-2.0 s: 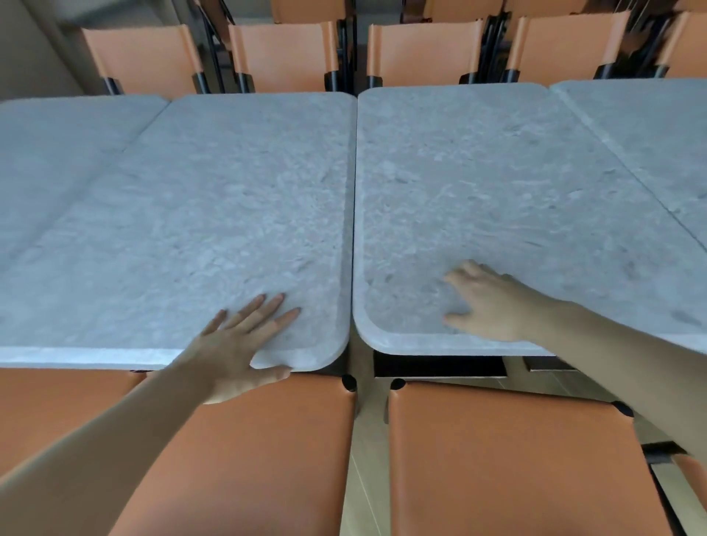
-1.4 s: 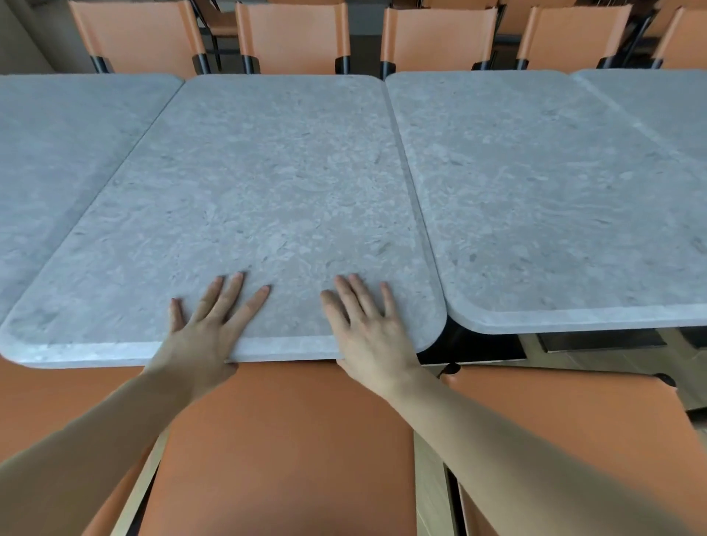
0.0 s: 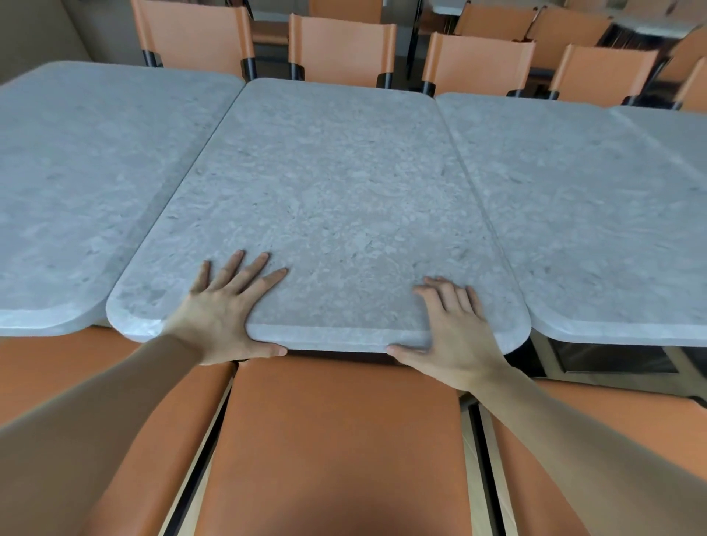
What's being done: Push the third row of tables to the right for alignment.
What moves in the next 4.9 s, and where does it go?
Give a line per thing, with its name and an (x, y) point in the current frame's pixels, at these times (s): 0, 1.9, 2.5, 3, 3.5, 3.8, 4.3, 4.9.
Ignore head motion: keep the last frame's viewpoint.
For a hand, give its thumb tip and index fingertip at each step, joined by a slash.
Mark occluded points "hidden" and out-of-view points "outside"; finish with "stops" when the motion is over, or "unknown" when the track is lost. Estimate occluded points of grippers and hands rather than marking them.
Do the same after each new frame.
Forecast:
grey marble-top table: (329, 188) hidden (331, 173) (329, 172) (328, 178) (327, 179) (331, 177) (344, 174)

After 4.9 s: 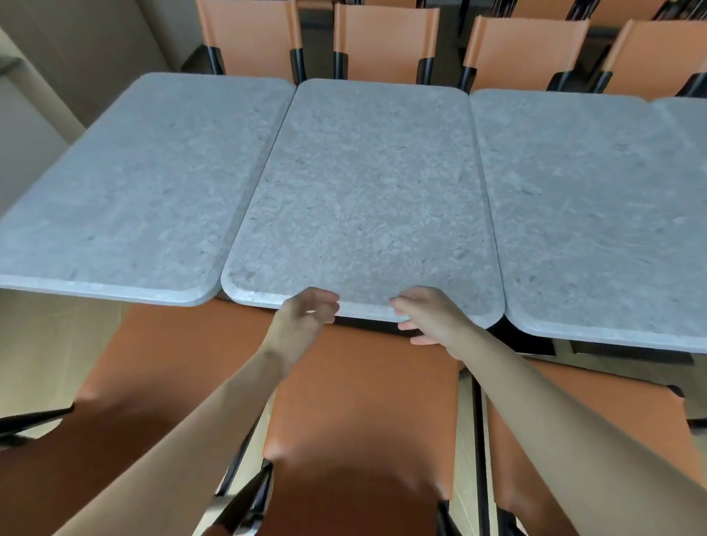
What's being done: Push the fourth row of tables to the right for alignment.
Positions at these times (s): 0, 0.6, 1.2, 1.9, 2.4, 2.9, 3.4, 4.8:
grey marble-top table: (155, 177) (155, 177) (155, 177) (155, 177) (155, 177) (155, 177) (155, 177) (142, 189)
left hand: (334, 307)/(342, 303) outside unknown
right hand: (392, 300)/(392, 303) outside/(49, 471) outside outside outside outside/(33, 385) (135, 347)/(173, 356) (135, 280)/(177, 257)

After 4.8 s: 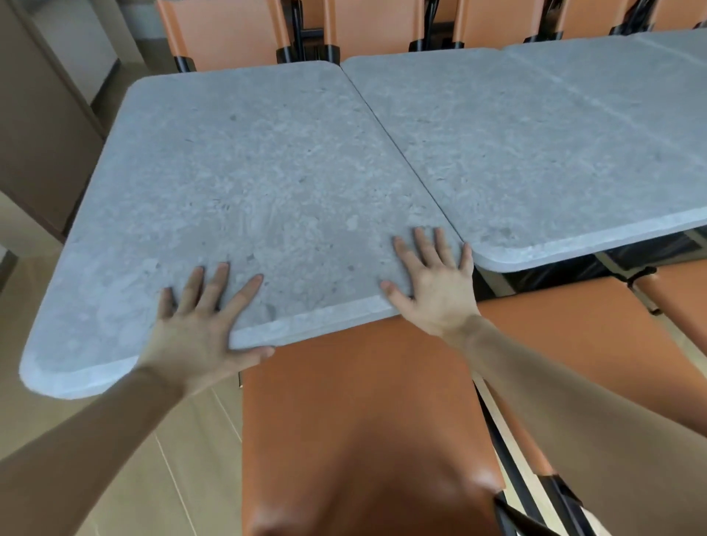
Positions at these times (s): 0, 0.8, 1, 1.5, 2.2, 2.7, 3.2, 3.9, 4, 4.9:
grey marble-top table: (243, 193) (237, 195) (241, 191) (241, 188) (241, 184) (253, 176) (288, 173) (287, 176) (288, 176) (263, 175)
left hand: (274, 345)/(256, 280) (268, 357)/(258, 273) (271, 352)/(260, 271) (269, 346)/(260, 266) (265, 303)/(255, 276) (365, 231)/(369, 224) (382, 219)/(395, 201) (379, 219)/(393, 200) (379, 218)/(393, 200) (299, 230)/(307, 216)
right hand: (381, 280)/(398, 239) (357, 302)/(370, 242) (355, 298)/(368, 241) (354, 292)/(367, 236) (355, 284)/(368, 238) (355, 272)/(371, 240) (362, 273)/(370, 240) (479, 246)/(509, 260) (480, 246)/(510, 260) (361, 241)/(401, 226)

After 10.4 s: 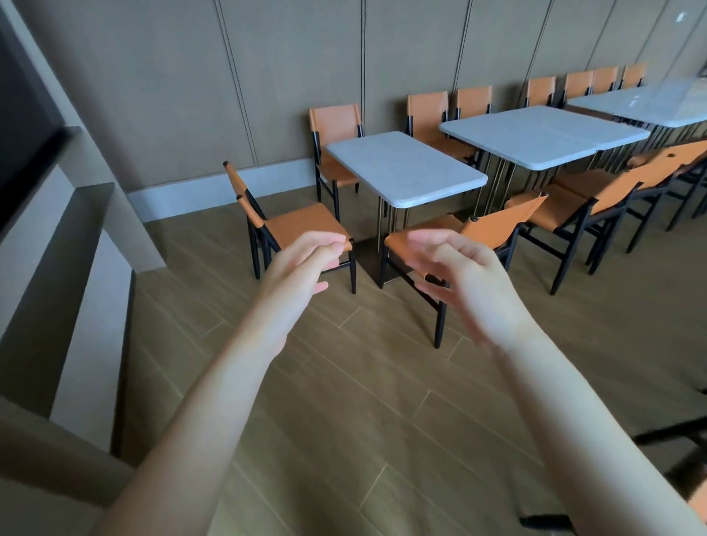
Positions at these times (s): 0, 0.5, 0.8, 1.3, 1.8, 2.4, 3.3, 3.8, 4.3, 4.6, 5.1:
left hand: (333, 243)/(350, 237) (389, 197)/(398, 194) (449, 168)/(457, 165) (502, 137)/(507, 138) (524, 107)/(530, 104) (537, 90)/(542, 87) (637, 71)/(643, 68) (675, 89)/(682, 88) (643, 94)/(648, 94) (639, 85)/(642, 86) (632, 87)/(634, 89)
right hand: (429, 248)/(406, 236) (459, 190)/(443, 185) (502, 165)/(488, 162) (536, 142)/(523, 141) (550, 108)/(539, 108) (563, 83)/(555, 86) (664, 66)/(653, 67) outside/(701, 83) (673, 89)/(663, 91) (662, 80)/(654, 82) (648, 79)/(641, 80)

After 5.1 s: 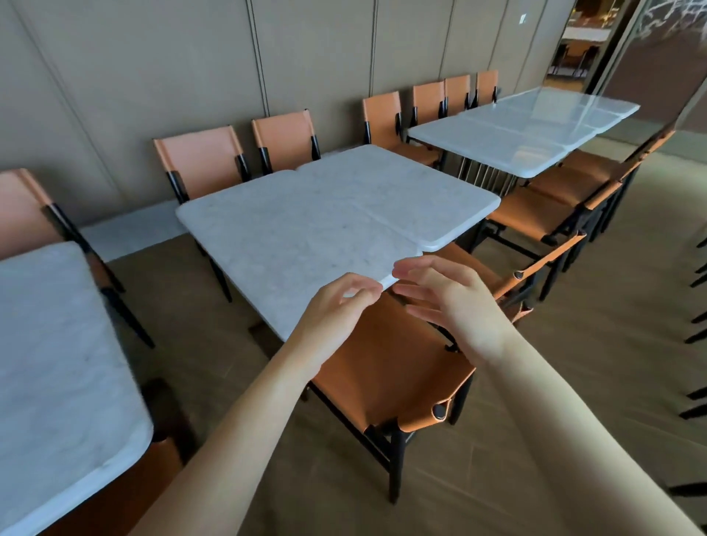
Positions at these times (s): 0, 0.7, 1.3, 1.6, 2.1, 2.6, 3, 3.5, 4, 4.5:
left hand: (378, 285)/(387, 287) (286, 402)/(292, 391) (238, 514)/(253, 488) (242, 471)/(258, 449) (391, 306)/(403, 301) (545, 259)/(554, 260) (587, 255)/(599, 252) (549, 212)/(552, 213) (501, 194)/(504, 193) (468, 206)/(472, 206)
right hand: (414, 268)/(394, 268) (280, 342)/(259, 354) (235, 445)/(205, 472) (245, 416)/(216, 438) (396, 278)/(381, 288) (558, 252)/(542, 252) (608, 245)/(592, 245) (581, 216)/(570, 215) (548, 182)/(537, 184) (501, 191)/(494, 194)

